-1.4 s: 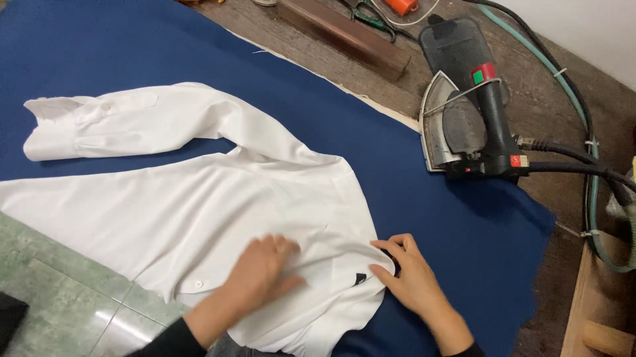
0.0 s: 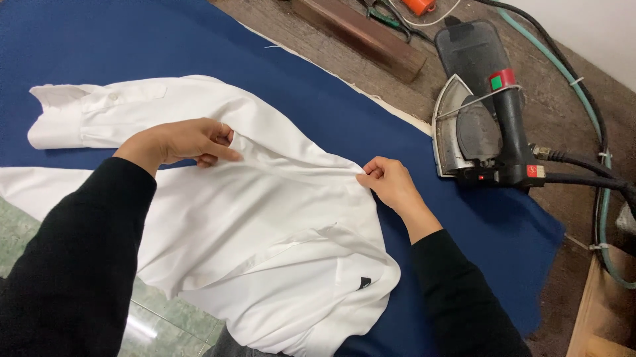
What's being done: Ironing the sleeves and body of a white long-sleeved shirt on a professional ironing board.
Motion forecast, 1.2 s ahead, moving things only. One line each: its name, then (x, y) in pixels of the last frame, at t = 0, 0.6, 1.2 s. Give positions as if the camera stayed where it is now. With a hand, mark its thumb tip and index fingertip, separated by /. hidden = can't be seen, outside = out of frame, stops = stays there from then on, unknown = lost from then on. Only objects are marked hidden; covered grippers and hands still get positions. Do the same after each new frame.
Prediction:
left hand: (239, 159)/(231, 153) (259, 182)/(249, 154) (295, 261)/(296, 243)
right hand: (361, 181)/(364, 176) (371, 184)/(374, 176) (376, 255)/(362, 251)

